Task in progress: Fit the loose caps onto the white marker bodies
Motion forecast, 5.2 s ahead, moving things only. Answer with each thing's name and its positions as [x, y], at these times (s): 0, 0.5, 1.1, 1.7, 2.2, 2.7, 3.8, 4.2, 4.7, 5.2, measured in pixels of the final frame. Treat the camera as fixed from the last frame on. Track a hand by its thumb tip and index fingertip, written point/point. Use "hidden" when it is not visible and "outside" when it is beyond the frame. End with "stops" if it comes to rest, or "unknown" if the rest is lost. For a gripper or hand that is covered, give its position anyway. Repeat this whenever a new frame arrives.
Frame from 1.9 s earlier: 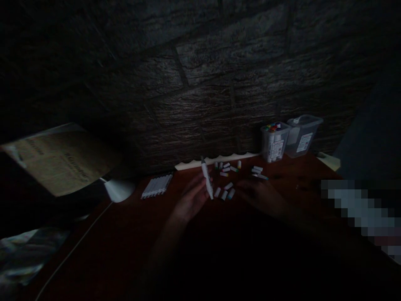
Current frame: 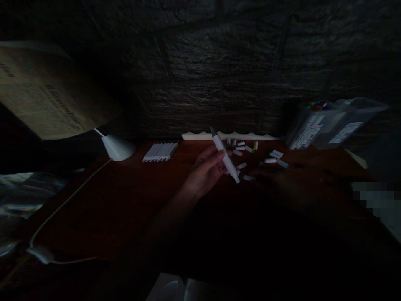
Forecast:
white marker body: [226, 157] [254, 184] [303, 174] [300, 156] [296, 169] [297, 172] [293, 178] [305, 154] [272, 169] [267, 159]
white marker cap: hidden hidden [237, 173] [249, 174] [247, 179] [246, 176] [246, 177] [247, 176] [242, 170] [242, 170]
left hand: [225, 153]/[224, 150] [260, 187]/[256, 179] [258, 202]/[266, 195] [255, 177]/[255, 175] [251, 182]/[251, 176] [251, 179]/[251, 176] [249, 180]/[250, 173] [248, 178]/[251, 172] [233, 162]/[234, 157] [225, 159]/[226, 157]
right hand: [255, 181]/[247, 178] [259, 174]/[254, 175] [295, 141]/[293, 157] [282, 155]/[280, 154] [268, 175]/[266, 167] [273, 171]/[269, 164] [270, 176]/[261, 170] [281, 153]/[281, 156] [263, 167]/[262, 177] [249, 147]/[254, 150]

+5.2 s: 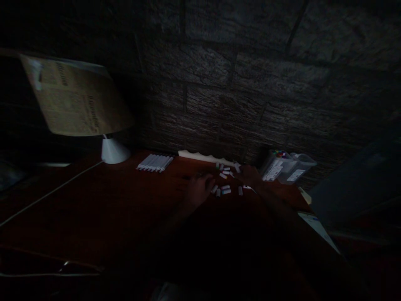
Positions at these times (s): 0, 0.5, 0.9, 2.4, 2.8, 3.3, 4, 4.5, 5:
white marker body: [245, 185] [243, 179] [243, 184] [210, 162] [229, 180] [221, 170] [210, 171] [226, 178] [230, 184]
white cap with green end: [221, 167] [221, 167] [221, 167] hidden [249, 167] [256, 166] hidden hidden hidden
left hand: [214, 180]/[214, 178] [219, 179]/[221, 179] [226, 186]/[227, 186] [214, 173]/[215, 170] [226, 190]/[229, 183] [224, 182]/[224, 178] [208, 170]/[213, 171] [229, 190]/[227, 187] [227, 193]/[227, 189]
right hand: [234, 173]/[237, 176] [234, 179]/[234, 180] [234, 185]/[233, 187] [222, 163]/[223, 162] [251, 174]/[254, 164] [257, 170]/[260, 162] [253, 181]/[251, 181] [247, 183]/[246, 185] [254, 174]/[258, 163]

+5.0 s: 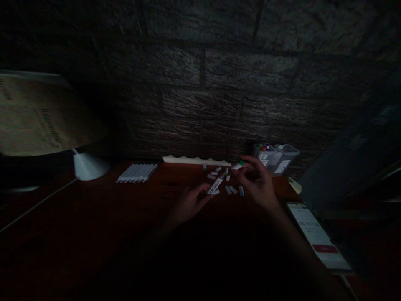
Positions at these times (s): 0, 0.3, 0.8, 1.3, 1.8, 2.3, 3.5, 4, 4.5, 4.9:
white marker body: [216, 185] [216, 185] [215, 186] [215, 191] [203, 176] [183, 164] [224, 194] [227, 197] [230, 199] [233, 201]
white cap with green end: [204, 167] [204, 167] [204, 167] [204, 167] [203, 166] [202, 165] [229, 178] [232, 182] [235, 186] [238, 190]
white cap with green end: [239, 166] [232, 170] [225, 177] [219, 182] [237, 175] hidden hidden [234, 179] stops
white cap with green end: hidden hidden hidden hidden hidden hidden hidden [213, 189] [205, 194] [207, 197]
left hand: [213, 194]/[214, 190] [212, 195]/[214, 190] [212, 195]/[213, 189] [217, 198]/[216, 195] [208, 183]/[205, 181] [191, 172]/[187, 171] [227, 206]/[226, 198] [219, 210]/[221, 199] [207, 187]/[208, 188] [214, 193]/[214, 193]
right hand: [236, 172]/[239, 160] [231, 177]/[231, 165] [225, 184]/[223, 173] [219, 192]/[218, 183] [237, 176]/[236, 173] [208, 164]/[210, 163] [222, 180]/[222, 183] unknown

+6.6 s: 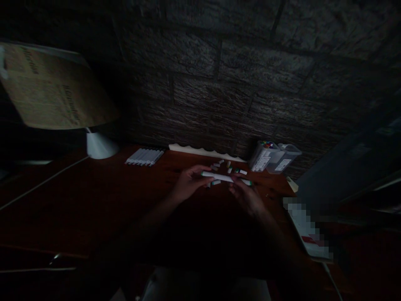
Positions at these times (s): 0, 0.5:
white marker body: [226, 179] [217, 187]
white cap with green end: [247, 182] [220, 201]
right hand: [234, 178]/[234, 177] [216, 193]/[213, 187]

